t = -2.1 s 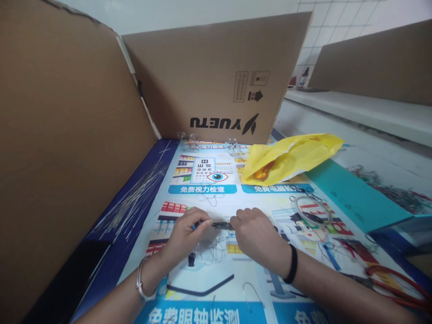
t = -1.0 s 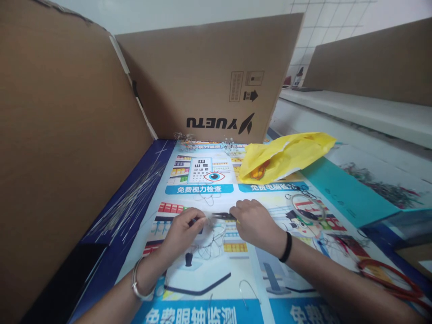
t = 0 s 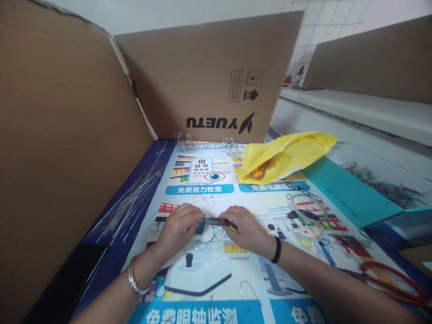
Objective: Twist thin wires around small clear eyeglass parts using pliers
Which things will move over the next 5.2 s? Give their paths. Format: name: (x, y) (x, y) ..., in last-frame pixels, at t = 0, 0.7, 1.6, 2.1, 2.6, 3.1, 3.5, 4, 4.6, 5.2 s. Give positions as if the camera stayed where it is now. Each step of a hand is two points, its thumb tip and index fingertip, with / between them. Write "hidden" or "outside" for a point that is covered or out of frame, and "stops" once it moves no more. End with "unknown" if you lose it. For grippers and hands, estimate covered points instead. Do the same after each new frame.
yellow-handled needle-nose pliers: (225, 223) (225, 219) (225, 215) (225, 214) (232, 210) (220, 218) (219, 218) (221, 221) (223, 217) (218, 220)
left hand: (198, 220)/(207, 218) (203, 233)/(209, 208) (202, 236)/(210, 211) (204, 236)/(212, 214) (194, 215)/(198, 203) (197, 220)/(193, 228) (195, 219)/(194, 226) (195, 218)/(195, 223) (199, 227)/(204, 228) (203, 222)/(209, 222)
right hand: (224, 226)/(218, 223) (228, 223)/(220, 219) (223, 219)/(223, 216) (221, 218)/(223, 215) (225, 213)/(224, 211) (216, 225)/(209, 217) (221, 222)/(213, 221) (221, 223)/(216, 226) (221, 221)/(219, 222) (219, 226)/(218, 223)

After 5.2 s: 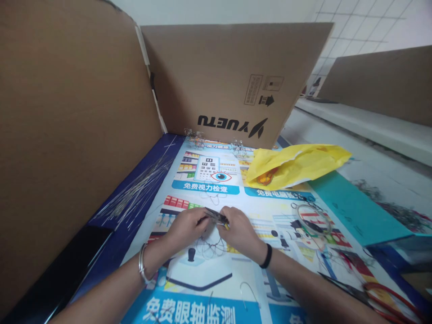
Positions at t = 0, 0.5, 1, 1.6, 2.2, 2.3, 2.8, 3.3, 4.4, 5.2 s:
yellow-handled needle-nose pliers: (222, 220) (227, 220) (228, 222) (230, 221) (231, 218) (231, 219) (232, 223) (231, 225) (231, 227) (231, 230)
flower-shaped looped wire piece: (212, 238) (213, 237) (211, 235) (211, 235) (212, 237) (213, 238) (212, 239) (211, 242) (210, 244) (210, 246)
left hand: (208, 219)/(214, 220) (206, 216)/(208, 220) (208, 212)/(207, 219) (207, 210)/(205, 218) (207, 214)/(206, 220) (207, 214)/(206, 221) (207, 213)/(207, 219) (208, 215)/(208, 220) (209, 217)/(209, 224) (210, 219)/(210, 225)
right hand: (223, 225)/(222, 222) (226, 226)/(227, 224) (225, 227)/(224, 225) (227, 224)/(222, 218) (231, 221)/(230, 217) (232, 221)/(232, 220) (238, 224)/(235, 225) (234, 227)/(232, 227) (236, 228)/(234, 229) (233, 232)/(234, 232)

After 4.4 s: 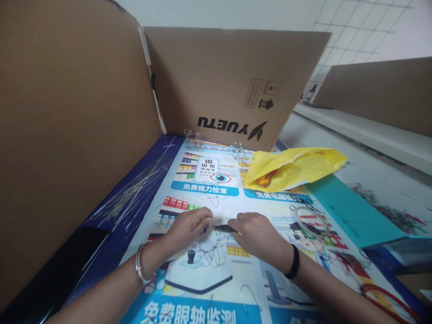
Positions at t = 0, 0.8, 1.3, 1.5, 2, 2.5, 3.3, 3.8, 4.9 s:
yellow-handled needle-nose pliers: (231, 229) (231, 232) (230, 231) (231, 231) (232, 231) (233, 232) (233, 229) (235, 229) (240, 228)
right hand: (236, 230)/(234, 231) (233, 234)/(234, 234) (232, 233)/(234, 234) (230, 234)/(234, 234) (233, 234)/(236, 235) (233, 233)/(236, 235) (234, 233)/(234, 231) (236, 231)/(239, 230) (242, 231)/(246, 233)

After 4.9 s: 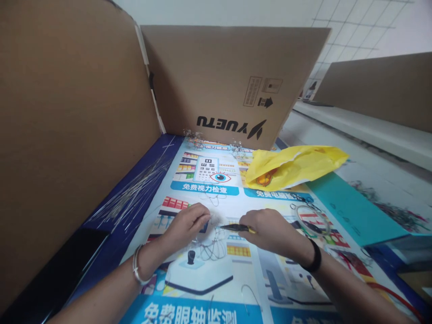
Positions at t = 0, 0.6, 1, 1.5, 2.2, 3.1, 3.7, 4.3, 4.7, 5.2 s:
left hand: (209, 216)/(208, 224) (206, 213)/(206, 221) (208, 213)/(208, 222) (209, 215)/(207, 225) (213, 219)/(213, 227) (212, 225)/(213, 230) (217, 231)/(216, 236) (215, 229)/(218, 233) (211, 229)/(217, 235) (210, 229)/(214, 236)
right hand: (242, 231)/(246, 232) (238, 233)/(241, 236) (242, 243)/(241, 242) (231, 229)/(235, 228) (224, 227)/(227, 234) (224, 230)/(225, 233) (225, 228)/(219, 226) (225, 230)/(225, 234) stops

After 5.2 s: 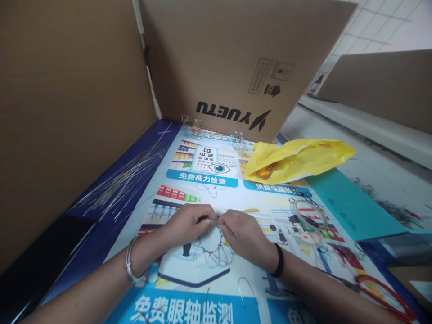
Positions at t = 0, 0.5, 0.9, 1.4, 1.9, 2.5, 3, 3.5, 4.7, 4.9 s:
yellow-handled needle-nose pliers: (231, 223) (232, 222) (232, 222) (231, 222) (232, 223) (235, 221) (240, 223) (236, 217) (226, 221) (231, 212)
flower-shaped looped wire piece: (211, 241) (212, 240) (212, 240) (211, 241) (210, 241) (209, 240) (208, 240) (207, 244) (206, 232) (207, 230)
left hand: (208, 221)/(211, 228) (205, 217)/(207, 224) (207, 217)/(209, 224) (204, 216)/(211, 223) (202, 215)/(210, 219) (204, 214)/(211, 213) (205, 215)/(204, 221) (207, 218)/(205, 225) (202, 209)/(200, 213) (201, 210)/(203, 212)
right hand: (222, 223)/(221, 228) (224, 224)/(222, 230) (223, 223)/(222, 229) (224, 224)/(222, 230) (223, 223)/(220, 229) (231, 218)/(223, 214) (246, 232)/(232, 214) (251, 228)/(244, 218) (230, 224)/(231, 222) (233, 218)/(228, 213)

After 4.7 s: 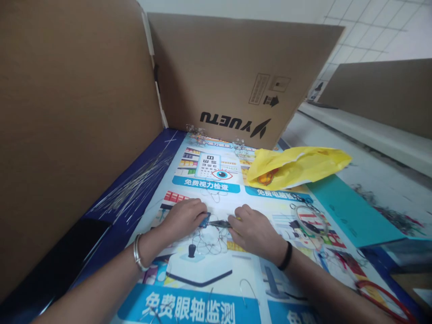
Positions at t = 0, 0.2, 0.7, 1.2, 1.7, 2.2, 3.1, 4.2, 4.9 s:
yellow-handled needle-nose pliers: (228, 225) (233, 217) (234, 209) (235, 208) (235, 208) (239, 203) stops
flower-shaped looped wire piece: (210, 236) (210, 234) (220, 244) (217, 253) hidden hidden (225, 235) stops
left hand: (206, 214)/(204, 218) (205, 214)/(207, 217) (219, 235)/(232, 228) (235, 273)/(234, 231) (197, 199)/(195, 186) (223, 204)/(219, 188) (152, 197)/(157, 200) (184, 195)/(186, 181) (182, 252)/(189, 243)
right hand: (232, 228)/(233, 226) (235, 222)/(230, 218) (236, 213)/(234, 210) (236, 212)/(233, 208) (238, 211)/(234, 208) (240, 205)/(236, 203) (238, 207)/(235, 205) (238, 205)/(237, 199) (232, 226)/(231, 214)

